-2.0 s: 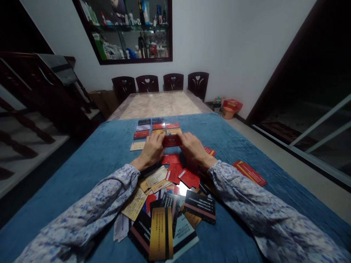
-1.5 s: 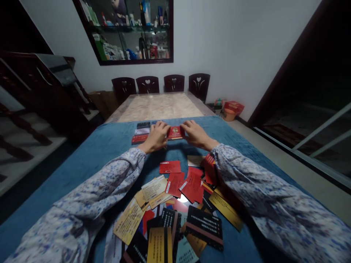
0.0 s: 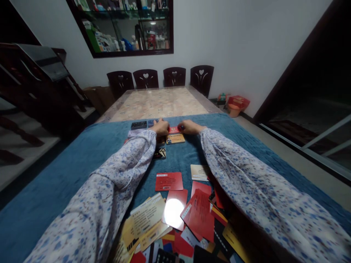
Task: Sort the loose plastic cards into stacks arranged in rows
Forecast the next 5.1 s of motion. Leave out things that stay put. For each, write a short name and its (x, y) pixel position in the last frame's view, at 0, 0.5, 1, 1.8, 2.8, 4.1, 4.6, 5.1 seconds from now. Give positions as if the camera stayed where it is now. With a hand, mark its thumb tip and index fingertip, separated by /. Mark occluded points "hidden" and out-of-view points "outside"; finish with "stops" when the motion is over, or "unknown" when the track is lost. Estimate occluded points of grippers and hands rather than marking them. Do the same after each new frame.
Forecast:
black card with cream back: (148, 214) (148, 214) (148, 214) (148, 214) (148, 214) (143, 210) (141, 214) (138, 210)
left hand: (166, 135)/(168, 134) (166, 135)/(169, 133) (169, 132)/(172, 130) (162, 147)/(171, 145) (157, 218)/(159, 203) (143, 214)/(139, 209) (139, 212)/(132, 216) (130, 209)/(131, 213)
right hand: (181, 132)/(178, 130) (181, 133)/(178, 131) (181, 132)/(178, 127) (190, 137)/(187, 139) (161, 187)/(160, 186) (153, 206)/(154, 203) (151, 210)/(155, 208) (155, 202)/(151, 200)

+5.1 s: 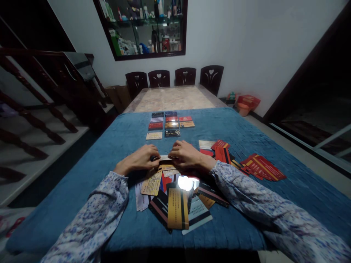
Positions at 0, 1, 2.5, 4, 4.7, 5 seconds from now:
black card with cream back: (165, 158) (166, 151) (159, 148) (160, 147) (165, 140) (169, 134)
left hand: (158, 160)/(158, 164) (156, 152)/(160, 155) (154, 148)/(151, 150) (154, 154)/(158, 144) (158, 147)/(161, 135) (162, 141)/(166, 131)
right hand: (173, 160)/(170, 160) (176, 152)/(173, 154) (167, 150)/(164, 150) (170, 151)/(165, 143) (175, 145)/(169, 135) (177, 141)/(174, 132)

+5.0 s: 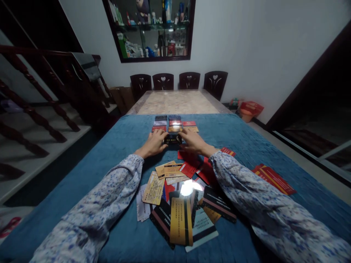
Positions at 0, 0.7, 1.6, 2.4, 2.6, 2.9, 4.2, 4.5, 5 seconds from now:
left hand: (166, 145)/(169, 135) (169, 142)/(171, 137) (170, 141)/(172, 137) (170, 142)/(173, 139) (172, 146)/(176, 142) (178, 153)/(180, 149) (181, 157)/(180, 158) (179, 152)/(179, 155) (177, 149)/(181, 151)
right hand: (181, 145)/(177, 136) (182, 142)/(179, 136) (182, 141)/(182, 138) (188, 142)/(186, 138) (191, 144)/(187, 140) (193, 153)/(190, 147) (193, 157)/(193, 157) (193, 152)/(193, 153) (195, 148)/(191, 148)

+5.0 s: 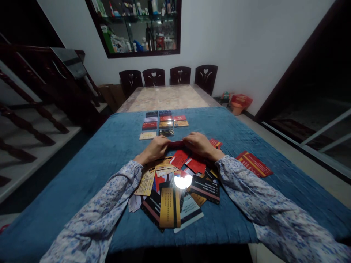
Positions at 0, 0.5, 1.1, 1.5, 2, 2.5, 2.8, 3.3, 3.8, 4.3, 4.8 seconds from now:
red card with gold emblem: (176, 145) (177, 143) (178, 141) (173, 139) (170, 143) (168, 142) (170, 142) (171, 140) (172, 134) (179, 122) (181, 115)
left hand: (167, 144)/(171, 146) (167, 145)/(172, 146) (168, 143)/(171, 143) (167, 140)/(169, 139) (161, 145)/(166, 140) (160, 146)/(165, 140) (161, 146)/(166, 138) (162, 145)/(167, 135) (166, 142)/(168, 132) (173, 132)/(175, 123) (174, 124)/(176, 119)
right hand: (185, 142)/(182, 142) (186, 144)/(184, 144) (179, 135)/(176, 135) (169, 138)/(169, 136) (178, 141)/(173, 138) (177, 144)/(172, 139) (177, 145)/(172, 138) (177, 145)/(172, 133) (181, 138)/(177, 130) (186, 130)/(183, 124) (186, 122)/(185, 120)

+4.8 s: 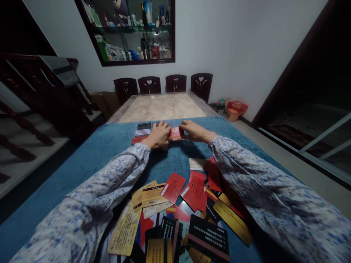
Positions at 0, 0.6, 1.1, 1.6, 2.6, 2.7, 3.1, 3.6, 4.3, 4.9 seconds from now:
left hand: (169, 139)/(170, 133) (171, 133)/(171, 130) (170, 134)/(170, 133) (171, 134)/(171, 134) (176, 129)/(175, 131) (177, 129)/(176, 131) (184, 140)/(185, 142) (195, 157)/(197, 157) (210, 183)/(210, 183) (205, 180)/(202, 177)
right hand: (182, 136)/(181, 134) (181, 131)/(180, 129) (182, 132)/(180, 131) (181, 132)/(180, 131) (193, 130)/(187, 130) (194, 130)/(189, 131) (204, 138)/(198, 139) (212, 153)/(210, 155) (225, 175)/(206, 172) (215, 173)/(207, 170)

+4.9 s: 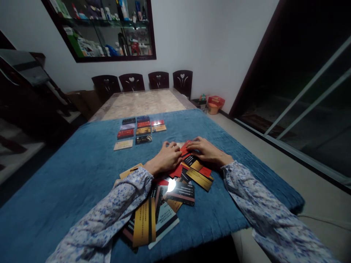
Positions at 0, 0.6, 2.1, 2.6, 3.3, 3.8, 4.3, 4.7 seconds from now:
red card with small print: (186, 148) (182, 150) (179, 147) (179, 147) (178, 146) (179, 144) stops
left hand: (182, 159)/(181, 158) (179, 158)/(176, 158) (170, 149)/(176, 149) (169, 147)/(174, 145) (168, 147)/(173, 143) (168, 145)/(173, 141) (168, 148)/(174, 140) (170, 145)/(174, 139)
right hand: (190, 154)/(185, 152) (190, 153)/(184, 152) (187, 144)/(183, 142) (188, 145)/(183, 143) (186, 148)/(182, 142) (183, 148)/(181, 140) (181, 148)/(183, 139) (183, 147)/(183, 138)

